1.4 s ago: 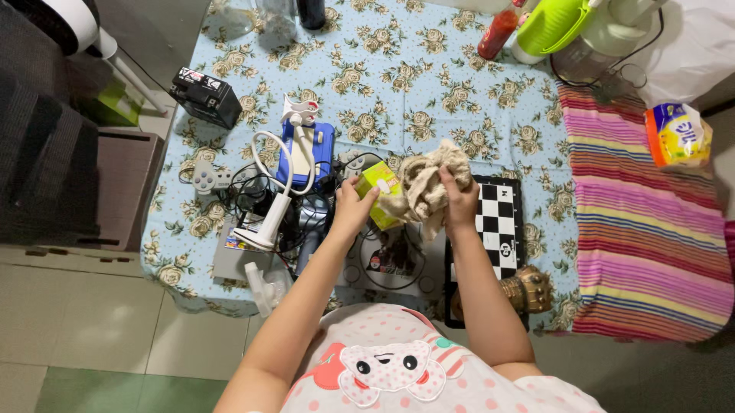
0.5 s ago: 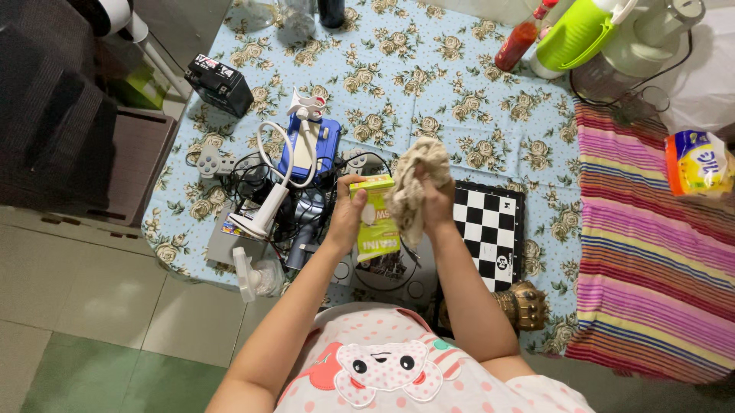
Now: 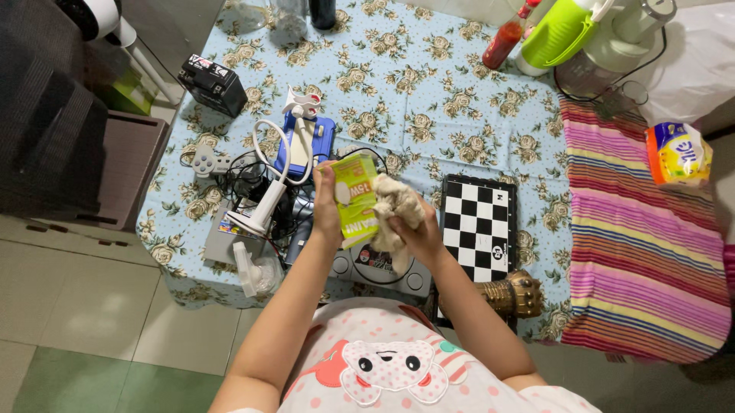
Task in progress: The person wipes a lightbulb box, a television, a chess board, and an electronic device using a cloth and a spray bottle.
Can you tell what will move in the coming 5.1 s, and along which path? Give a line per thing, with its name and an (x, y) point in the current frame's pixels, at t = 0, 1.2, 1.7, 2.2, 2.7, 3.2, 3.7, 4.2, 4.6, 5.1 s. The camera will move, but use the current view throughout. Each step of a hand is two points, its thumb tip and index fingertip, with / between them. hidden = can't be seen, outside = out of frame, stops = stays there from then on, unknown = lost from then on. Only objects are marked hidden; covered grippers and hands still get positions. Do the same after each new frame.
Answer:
large green 15W lightbulb box: (356, 197) (370, 184) (387, 210) (380, 204) (359, 179) (350, 220) (277, 282) outside outside outside
beige cloth: (396, 213) (452, 156) (440, 159) (441, 155) (398, 201) (408, 202) (369, 232) (369, 232) hidden hidden
left hand: (323, 167)/(337, 164) (349, 196)/(354, 175) (362, 214)/(378, 201) (347, 205)/(383, 200) (346, 196)/(375, 184) (327, 235)/(355, 224) (284, 318)/(261, 273) outside outside outside
right hand: (388, 216)/(387, 194) (473, 146)/(465, 136) (441, 160)/(443, 178) (459, 145)/(446, 137) (384, 198)/(403, 181) (403, 197)/(412, 189) (335, 253)/(312, 220) (156, 403)/(145, 319) outside/(10, 351) outside

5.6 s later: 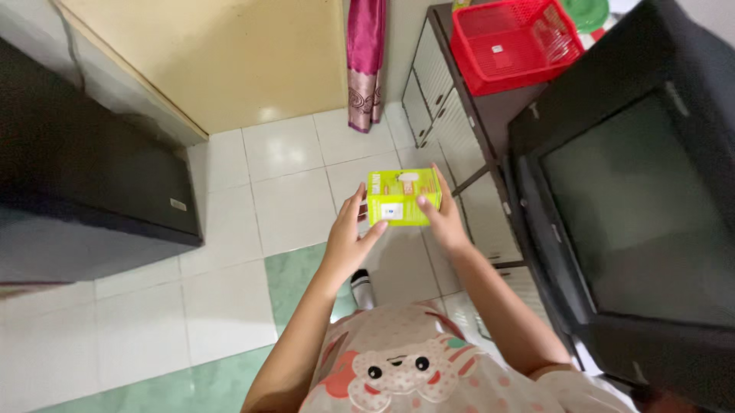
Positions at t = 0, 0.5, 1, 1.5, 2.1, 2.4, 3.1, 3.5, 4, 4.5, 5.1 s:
large green 15W lightbulb box: (403, 196) (412, 226) (450, 224) (415, 175) (348, 176) (379, 160) stops
small green lightbulb box: (461, 3) (461, 3) (461, 3) (461, 3) (340, 182) (330, 170) (367, 175) stops
red plastic basket: (513, 44) (513, 44) (513, 44) (513, 44) (513, 44) (513, 44) (430, 166) (431, 193) (358, 111) stops
left hand: (388, 222)/(362, 179) (407, 248)/(389, 222) (445, 249)/(425, 220) (393, 221)/(375, 192) (353, 226)/(348, 201) (339, 207)/(332, 186) (361, 210)/(361, 198) (361, 224)/(358, 212) (387, 219)/(390, 196) (451, 277)/(450, 269) (486, 226)/(506, 188)
right hand: (418, 198)/(432, 168) (456, 225)/(445, 204) (470, 240)/(473, 209) (420, 192)/(438, 165) (359, 201)/(359, 168) (357, 187)/(361, 155) (381, 185)/(398, 172) (382, 200)/(400, 188) (410, 211)/(427, 197) (469, 275)/(470, 274) (524, 252)/(547, 251)

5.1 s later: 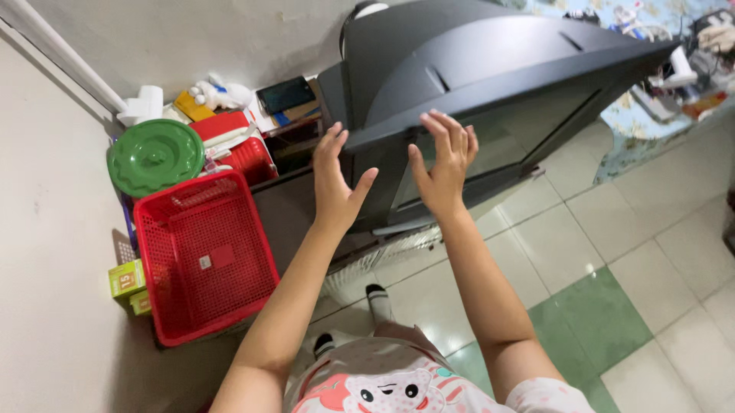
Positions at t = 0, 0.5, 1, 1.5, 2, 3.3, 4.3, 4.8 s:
black CRT television: (488, 98) (488, 98) outside outside outside (463, 14) (692, 232) (692, 232)
left hand: (374, 169)/(344, 135) (338, 106)/(318, 109) (369, 107)/(346, 116) (358, 100)/(336, 110) (342, 110)/(320, 119) (296, 133)/(296, 140) (471, 212)/(461, 195) (635, 296)/(644, 275)
right hand: (411, 146)/(417, 125) (355, 132)/(380, 77) (382, 128)/(401, 74) (374, 120)/(394, 63) (360, 126)/(377, 66) (337, 151)/(362, 94) (525, 217)/(544, 196) (663, 310)/(683, 297)

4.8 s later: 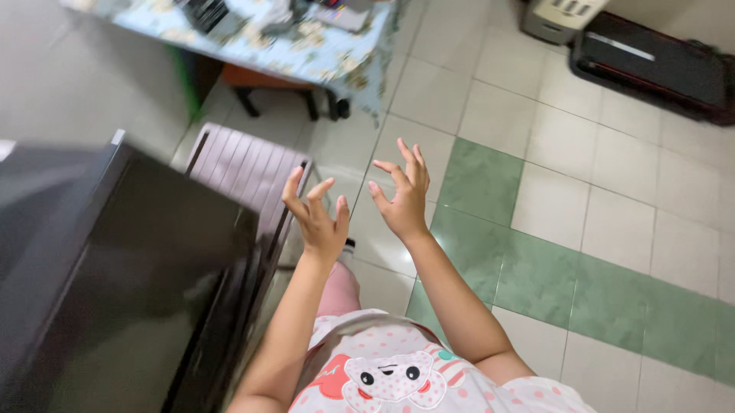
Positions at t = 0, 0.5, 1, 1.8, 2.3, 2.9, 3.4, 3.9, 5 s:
left hand: (341, 197)/(329, 180) (385, 151)/(381, 132) (443, 69)/(448, 44) outside outside outside outside outside/(427, 6) outside
right hand: (371, 185)/(376, 165) (408, 151)/(417, 133) (461, 72)/(474, 55) outside outside outside outside outside outside

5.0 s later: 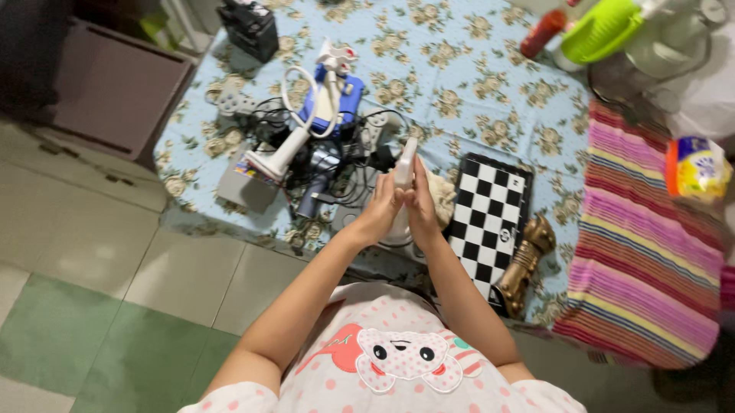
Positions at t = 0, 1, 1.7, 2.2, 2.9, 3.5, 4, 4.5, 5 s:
beige cloth: (440, 195) (440, 195) (440, 195) (440, 195) (440, 195) (428, 182) (479, 180) (500, 217) (491, 207)
clear spray bottle: (402, 189) (500, 276) (530, 281) (501, 291) (469, 322) (530, 286) (579, 202) (573, 196) (573, 196)
left hand: (403, 189)/(400, 166) (475, 251)/(475, 242) (499, 291)/(511, 285) (421, 250)/(439, 236) (396, 265)/(413, 258) (450, 229)/(466, 201) (479, 206)/(491, 190) (504, 208)/(495, 205) (475, 219)/(474, 200)
right hand: (410, 192)/(415, 155) (536, 234)/(519, 244) (564, 237)/(548, 238) (515, 250)/(500, 256) (473, 288)/(463, 302) (543, 254)/(538, 246) (567, 187)/(594, 178) (579, 234)/(615, 231) (481, 219)/(495, 196)

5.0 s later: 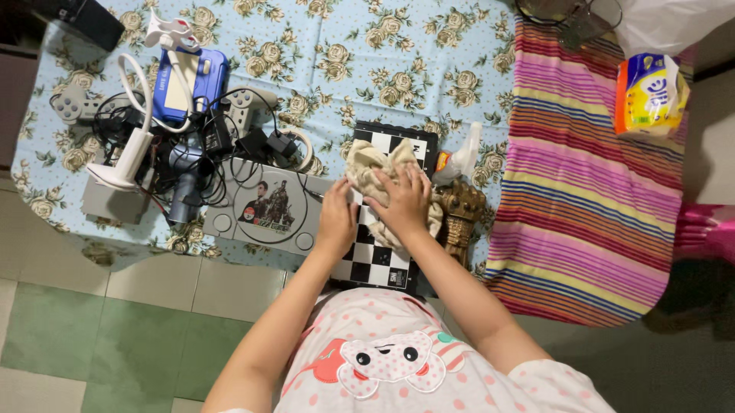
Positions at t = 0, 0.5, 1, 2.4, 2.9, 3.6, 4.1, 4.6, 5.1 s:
beige cloth: (385, 184) (384, 164) (382, 193) (404, 172) (399, 212) (386, 172) (388, 206) (384, 223) (397, 203)
left hand: (355, 203)/(349, 183) (353, 215)/(353, 191) (354, 211)/(353, 196) (359, 205)/(360, 189) (360, 209)/(363, 198) (348, 201)/(355, 191) (344, 214)/(345, 194) (348, 219)/(352, 187) (346, 224)/(349, 187)
right hand: (369, 200)/(378, 174) (366, 159)/(368, 142) (369, 203)/(359, 182) (395, 165)/(397, 141) (377, 221)/(381, 204) (374, 173)/(364, 156) (356, 203)/(361, 191) (362, 232)/(362, 217) (382, 204)/(387, 192)

